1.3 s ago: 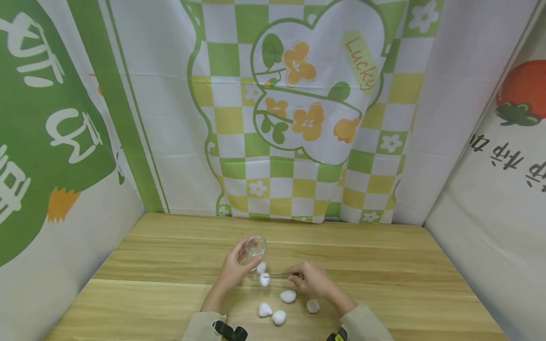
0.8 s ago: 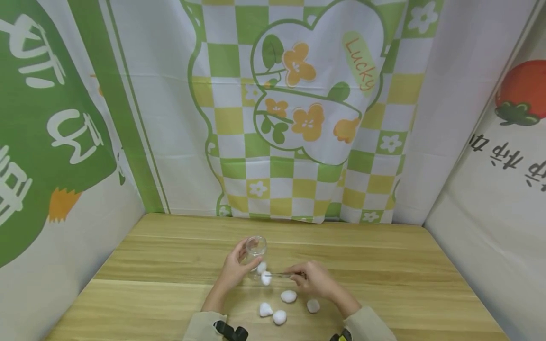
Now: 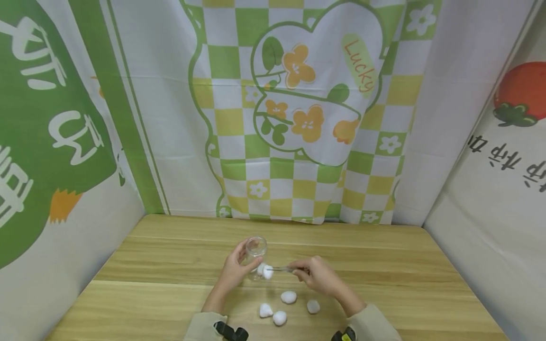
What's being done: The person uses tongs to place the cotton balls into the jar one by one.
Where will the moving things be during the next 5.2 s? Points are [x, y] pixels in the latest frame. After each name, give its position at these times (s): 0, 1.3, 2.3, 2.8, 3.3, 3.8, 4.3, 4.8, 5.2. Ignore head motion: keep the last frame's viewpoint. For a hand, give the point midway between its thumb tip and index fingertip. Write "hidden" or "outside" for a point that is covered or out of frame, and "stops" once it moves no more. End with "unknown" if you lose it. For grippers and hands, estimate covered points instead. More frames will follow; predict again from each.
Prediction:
clear jar: [256, 259] [257, 259] [257, 259] [262, 262] [269, 266] stops
metal tongs: [288, 269] [289, 258] [288, 248] [288, 247] [291, 247] [292, 249] [292, 252] [293, 253] [297, 256]
white cotton ball: [268, 272] [268, 257] [267, 247] [268, 245] [271, 246] [271, 248] hidden hidden hidden
left hand: [251, 245] [251, 246] [252, 246] [257, 248] [264, 252] stops
right hand: [283, 268] [284, 256] [282, 247] [282, 245] [285, 246] [286, 248] [287, 252] [288, 254] [290, 256]

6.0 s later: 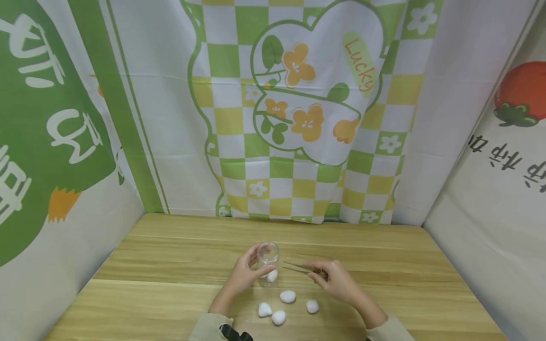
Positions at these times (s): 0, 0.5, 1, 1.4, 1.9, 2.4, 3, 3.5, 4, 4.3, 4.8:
metal tongs: [305, 269] [310, 276] [310, 283] [308, 287] [308, 291] [307, 293] [307, 295] [308, 290] [310, 286] [311, 284] [311, 279]
white cotton ball: [288, 296] [288, 296] [288, 296] [288, 296] [288, 296] [288, 296] [287, 298] [289, 295] [291, 290] [291, 289] [290, 283]
right hand: [297, 268] [300, 275] [301, 281] [302, 285] [301, 289] [302, 292] [301, 294] [302, 288] [305, 284] [305, 283] [306, 278]

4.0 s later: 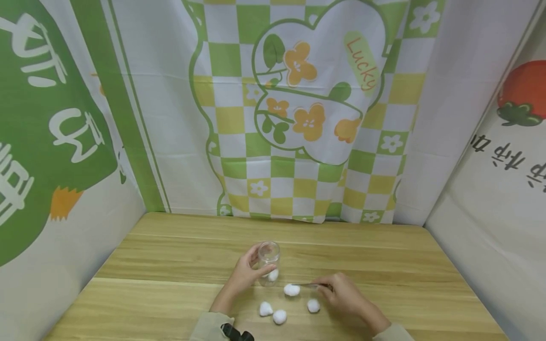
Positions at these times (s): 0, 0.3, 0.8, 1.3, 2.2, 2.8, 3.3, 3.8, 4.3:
metal tongs: [311, 285] [312, 283] [312, 279] [312, 271] [309, 253] [305, 250] [299, 251] stops
white cotton ball: [292, 290] [292, 288] [291, 283] [291, 275] [286, 253] [281, 250] [276, 252] [274, 252] hidden
right hand: [306, 283] [306, 282] [307, 278] [308, 269] [303, 253] [298, 250] [293, 251] stops

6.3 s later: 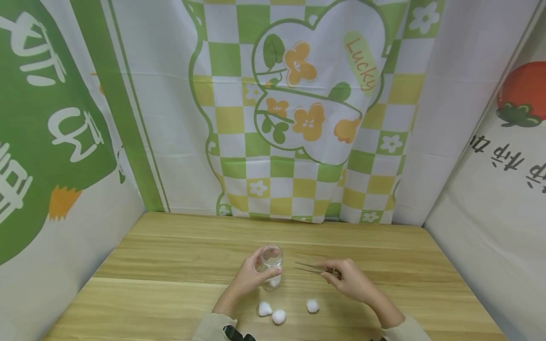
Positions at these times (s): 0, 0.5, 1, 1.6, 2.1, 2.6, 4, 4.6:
metal tongs: [317, 269] [321, 276] [323, 282] [329, 289] [329, 294] [331, 300] [328, 298] [327, 292]
right hand: [309, 269] [312, 275] [315, 280] [321, 287] [322, 292] [323, 297] [321, 294] [320, 289]

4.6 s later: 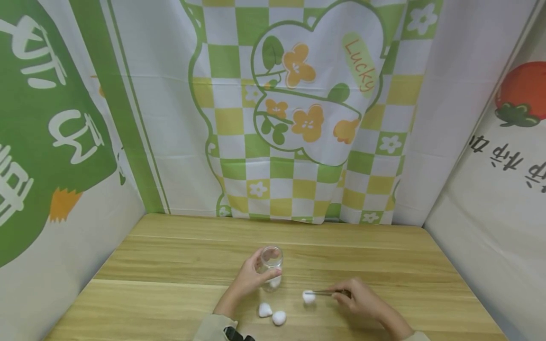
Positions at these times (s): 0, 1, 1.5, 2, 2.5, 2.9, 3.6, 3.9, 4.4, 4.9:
metal tongs: [327, 293] [324, 279] [322, 275] [319, 270] [315, 267] [312, 262] [306, 255] [304, 253] [297, 250] [295, 250]
white cotton ball: [309, 296] [304, 281] [302, 276] [299, 271] [294, 267] [292, 263] [285, 255] [283, 254] [276, 251] [273, 250]
right hand: [320, 290] [317, 278] [314, 273] [310, 270] [307, 264] [305, 261] [299, 254] [296, 252] [290, 250] [287, 250]

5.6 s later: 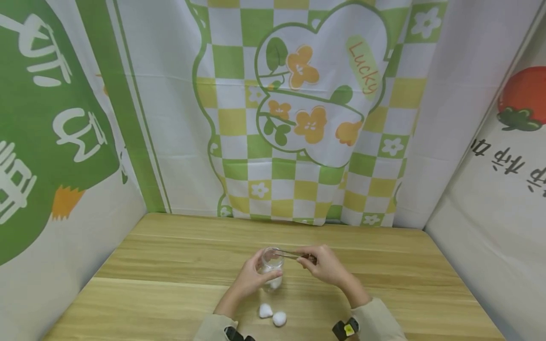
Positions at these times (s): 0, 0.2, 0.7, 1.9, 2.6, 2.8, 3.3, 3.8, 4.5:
metal tongs: [295, 255] [295, 255] [298, 257] [305, 265] [307, 277] [307, 281] [306, 287] [305, 294] [302, 304]
right hand: [287, 255] [288, 255] [290, 256] [298, 265] [299, 277] [299, 279] [298, 286] [299, 291] [295, 301]

